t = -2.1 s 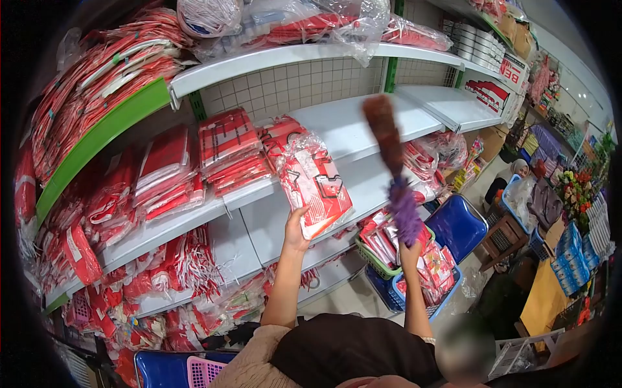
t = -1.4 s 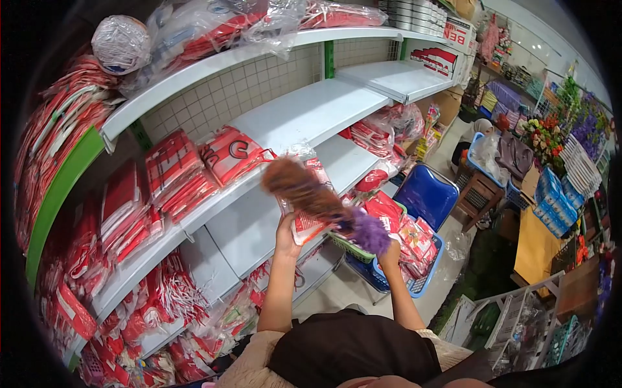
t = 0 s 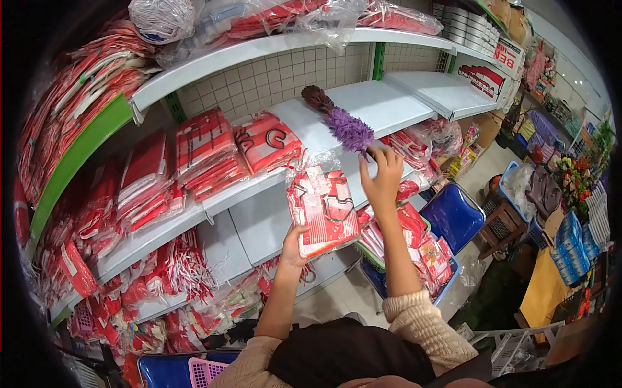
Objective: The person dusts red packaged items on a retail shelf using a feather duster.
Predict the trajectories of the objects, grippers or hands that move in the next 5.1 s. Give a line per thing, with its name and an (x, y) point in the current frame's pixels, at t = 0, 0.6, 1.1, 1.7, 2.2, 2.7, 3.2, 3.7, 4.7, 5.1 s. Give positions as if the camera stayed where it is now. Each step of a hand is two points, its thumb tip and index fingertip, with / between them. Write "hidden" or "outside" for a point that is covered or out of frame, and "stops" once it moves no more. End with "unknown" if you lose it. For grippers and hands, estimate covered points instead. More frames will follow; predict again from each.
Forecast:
purple and brown feather duster: (346, 127) (351, 132) (349, 130) (365, 187) (355, 242) (351, 237) (352, 129) (344, 122) stops
red packet with black letters: (322, 208) (335, 185) (322, 214) (316, 222) (325, 203) (326, 192) (310, 185) (295, 175) (262, 133) (261, 132)
left hand: (305, 226)/(311, 213) (322, 217)/(320, 191) (296, 222)/(316, 210) (281, 223)/(301, 209) (293, 220)/(312, 209) (289, 210)/(310, 201) (284, 193)/(299, 177) (272, 179)/(284, 165) (273, 166)/(250, 153) (274, 171)/(250, 158)
right hand: (365, 161)/(373, 146) (333, 215)/(339, 190) (371, 161)/(377, 147) (369, 235)/(372, 231) (395, 262)/(399, 261) (393, 258)/(396, 253) (387, 171)/(393, 162) (326, 160)/(321, 160) (283, 124)/(286, 116) (283, 128)/(288, 122)

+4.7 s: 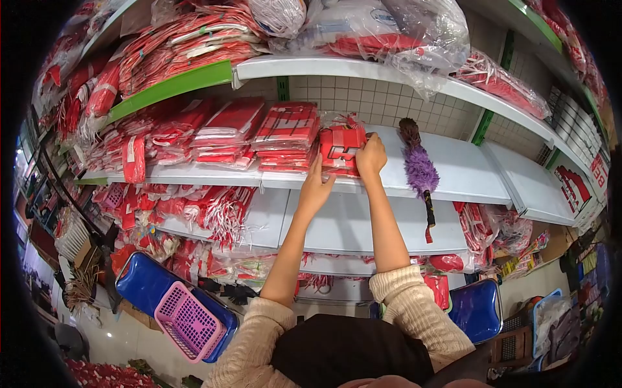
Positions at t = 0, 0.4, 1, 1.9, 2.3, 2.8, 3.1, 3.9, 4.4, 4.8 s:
red packet with gold eagle: hidden hidden (435, 338) (435, 338) (435, 338) (435, 338) (437, 338) (433, 344) (463, 336) (467, 327)
left hand: (334, 175)/(320, 155) (332, 179)/(319, 159) (326, 185)/(314, 163) (412, 289)/(417, 286) (409, 325)/(413, 323) (418, 330)/(422, 326) (430, 330)/(433, 325) (431, 331)/(434, 328) (456, 316)/(457, 312) (456, 300)/(461, 296)
right hand: (363, 145)/(369, 139) (363, 148)/(369, 145) (341, 164)/(349, 152) (408, 308)/(414, 304) (402, 348)/(403, 347) (417, 360)/(417, 357) (422, 360)/(424, 360) (432, 362)/(431, 362) (461, 359)/(465, 359) (466, 357)/(475, 353)

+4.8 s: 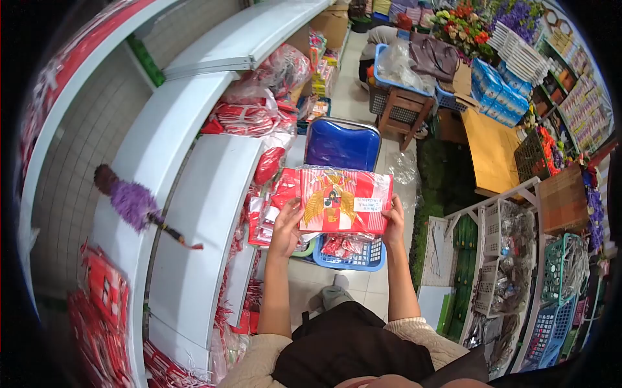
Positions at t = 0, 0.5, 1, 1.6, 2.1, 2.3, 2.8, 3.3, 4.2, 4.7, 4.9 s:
purple and brown feather duster: (132, 203) (132, 203) (132, 203) (129, 206) (188, 222) (216, 218) (225, 241) (234, 253) (206, 241) (136, 210) (129, 217)
red packet with gold eagle: (345, 202) (260, 247) (149, 309) (153, 324) (156, 322) (160, 319) (169, 316) (170, 308) (162, 324) (163, 334) (165, 335)
left hand: (300, 212)/(300, 198) (188, 296)/(200, 266) (149, 333)/(145, 309) (148, 347)/(141, 329) (152, 342)/(146, 324) (151, 338)/(148, 319) (149, 336)/(147, 310) (151, 330)/(150, 301) (152, 348)/(145, 321) (153, 358)/(145, 332) (153, 361)/(146, 334)
right hand: (386, 212)/(386, 198) (329, 257)/(320, 212) (189, 326)/(189, 314) (154, 239)/(149, 223) (231, 271)/(232, 260) (255, 267)/(259, 259) (279, 284)/(285, 278) (288, 290)/(294, 285) (263, 279)/(265, 271) (168, 224)/(164, 214) (159, 228)/(151, 208)

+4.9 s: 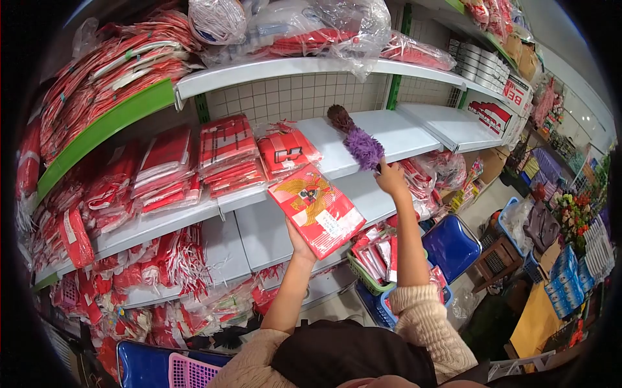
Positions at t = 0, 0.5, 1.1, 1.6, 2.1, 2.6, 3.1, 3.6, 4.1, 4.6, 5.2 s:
purple and brown feather duster: (363, 147) (365, 148) (365, 148) (365, 148) (371, 167) (388, 214) (391, 240) (398, 236) (396, 221) (364, 148) (362, 151)
red packet with gold eagle: (317, 210) (334, 214) (330, 204) (332, 208) (340, 210) (346, 214) (342, 216) (339, 217) (342, 216) (329, 232) (323, 215)
left hand: (286, 209)/(311, 194) (305, 210)/(326, 202) (302, 212)/(328, 209) (301, 205)/(330, 194) (310, 207)/(341, 197) (316, 212)/(348, 202) (317, 215)/(343, 209) (314, 217)/(339, 208) (325, 223)/(345, 212) (319, 246)/(338, 228) (312, 229)/(326, 214)
right hand: (381, 170)/(386, 158) (364, 220)/(361, 217) (314, 246)/(320, 220) (356, 182)/(360, 169) (381, 225)/(387, 214) (394, 253)/(397, 249) (407, 275)/(411, 276) (416, 266)/(417, 268) (412, 247)/(413, 246) (385, 171)/(383, 164) (361, 221)/(360, 205)

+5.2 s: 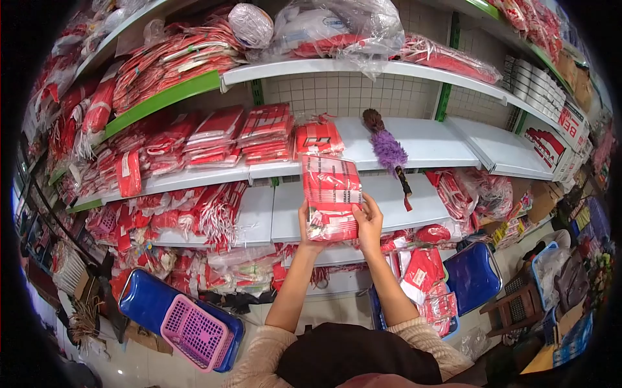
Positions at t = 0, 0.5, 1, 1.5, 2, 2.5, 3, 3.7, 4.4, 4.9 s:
red packet with gold eagle: (332, 198) (325, 128) (316, 129) stops
red and white bunting packet: hidden hidden hidden hidden (440, 307) (440, 307) (440, 307) (442, 307) (444, 325) (482, 304)
left hand: (306, 199)/(324, 191) (297, 152)/(290, 140) (312, 165)/(298, 144) (311, 169)/(295, 151) (368, 223)/(369, 214) (415, 295)/(419, 288) (414, 318)/(416, 313) (430, 312)/(433, 301) (431, 327)/(428, 327) (465, 303)/(468, 298)
right hand: (353, 205)/(359, 192) (339, 130)/(346, 119) (326, 136)/(333, 133) (322, 160)/(334, 144) (366, 218)/(376, 208) (420, 298)/(426, 296) (414, 335)/(415, 336) (433, 319)/(432, 322) (441, 336)/(442, 333) (478, 329)/(477, 335)

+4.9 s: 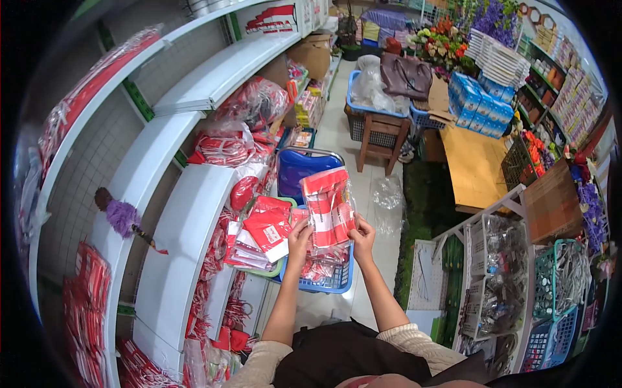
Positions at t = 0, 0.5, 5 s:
red and white bunting packet: (328, 207) (246, 216) hidden
left hand: (311, 228)/(309, 219) (214, 238)/(231, 219) unknown
right hand: (350, 231)/(356, 234) (286, 255)/(290, 251) (140, 225)/(132, 219)

